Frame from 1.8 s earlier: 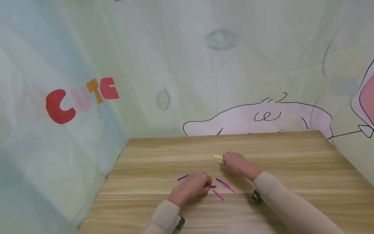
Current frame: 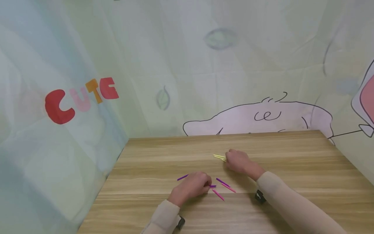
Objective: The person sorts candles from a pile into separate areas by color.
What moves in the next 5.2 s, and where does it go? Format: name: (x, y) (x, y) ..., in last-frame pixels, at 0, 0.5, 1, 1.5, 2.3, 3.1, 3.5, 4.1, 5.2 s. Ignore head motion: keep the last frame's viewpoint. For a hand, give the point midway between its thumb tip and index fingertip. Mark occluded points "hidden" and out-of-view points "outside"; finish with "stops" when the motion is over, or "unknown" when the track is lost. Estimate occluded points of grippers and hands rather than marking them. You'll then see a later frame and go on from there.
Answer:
right hand: (222, 161) (220, 163) (219, 168) (218, 172) (216, 181) (216, 184) (217, 185) stops

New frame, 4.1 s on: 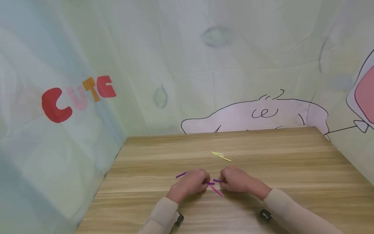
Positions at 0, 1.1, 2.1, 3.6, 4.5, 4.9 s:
purple candle: (210, 184) (210, 184) (210, 183) (202, 179) (193, 176) (189, 175)
left hand: (200, 184) (200, 184) (199, 184) (192, 179) (184, 177) (181, 177)

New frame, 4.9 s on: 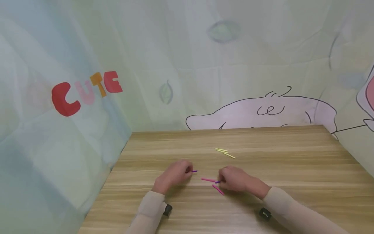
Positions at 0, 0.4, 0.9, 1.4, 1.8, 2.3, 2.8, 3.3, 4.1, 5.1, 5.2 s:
purple candle: (193, 171) (190, 171) (187, 172) (186, 171) (186, 171) stops
left hand: (185, 173) (181, 172) (178, 173) (178, 173) (177, 173) (179, 172) (185, 171) (189, 171) (199, 174) (208, 177) (207, 178)

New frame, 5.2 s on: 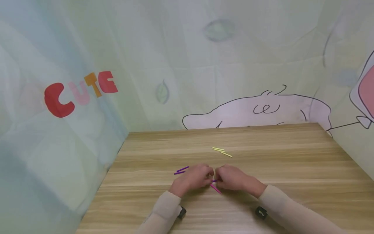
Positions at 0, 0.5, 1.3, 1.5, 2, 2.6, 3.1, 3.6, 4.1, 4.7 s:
purple candle: (216, 181) (215, 181) (215, 180) (215, 178) (213, 178) (213, 178) (213, 178) (213, 177) (210, 176) (203, 177)
left hand: (204, 177) (206, 178) (204, 179) (202, 178) (201, 178) (202, 178) (202, 177) (201, 177) (199, 176) (191, 177)

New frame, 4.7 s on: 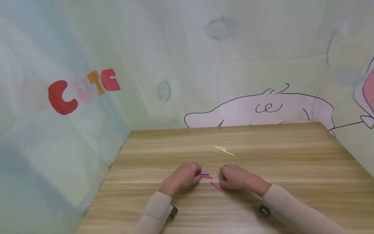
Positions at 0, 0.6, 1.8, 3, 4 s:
purple candle: (205, 175) (199, 173) (190, 172) (189, 173) hidden
left hand: (193, 175) (188, 175) (180, 174) (178, 174) (196, 171)

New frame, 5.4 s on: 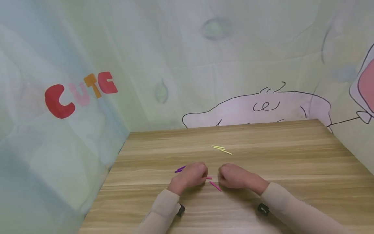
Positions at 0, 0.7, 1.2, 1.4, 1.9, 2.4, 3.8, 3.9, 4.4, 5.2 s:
pink candle: (207, 178) (212, 179) (213, 179) (213, 180) (213, 180) (211, 179) (214, 176) stops
right hand: (215, 179) (216, 178) (217, 179) (217, 178) (221, 177) (225, 177) (232, 176) (233, 176) (238, 172) (242, 170)

